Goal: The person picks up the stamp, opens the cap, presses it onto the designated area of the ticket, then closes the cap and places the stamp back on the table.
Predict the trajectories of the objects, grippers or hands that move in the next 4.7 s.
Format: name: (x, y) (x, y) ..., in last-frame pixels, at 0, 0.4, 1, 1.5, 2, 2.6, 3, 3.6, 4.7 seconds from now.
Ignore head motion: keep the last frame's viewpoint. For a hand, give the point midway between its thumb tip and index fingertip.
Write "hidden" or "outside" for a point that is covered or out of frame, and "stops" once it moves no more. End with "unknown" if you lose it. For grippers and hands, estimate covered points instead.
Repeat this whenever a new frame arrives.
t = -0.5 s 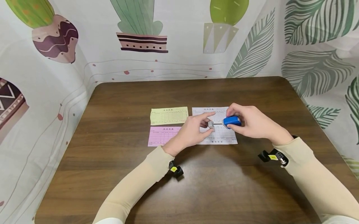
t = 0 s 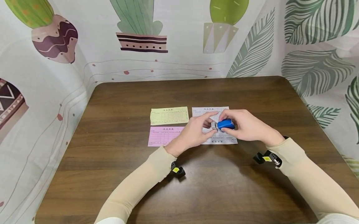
blue stamp: (225, 124) (224, 125) (223, 124) (222, 124) (222, 122) (223, 123) (234, 120) (248, 118) (261, 117)
clear stamp cap: (214, 126) (214, 126) (213, 125) (213, 124) (212, 123) (213, 124) (225, 122) (239, 122) (253, 122)
left hand: (219, 122) (219, 123) (215, 127) (215, 126) (214, 125) (216, 126) (207, 125) (194, 123) (175, 119)
right hand: (223, 127) (221, 128) (220, 127) (219, 126) (218, 125) (220, 126) (229, 123) (243, 120) (258, 119)

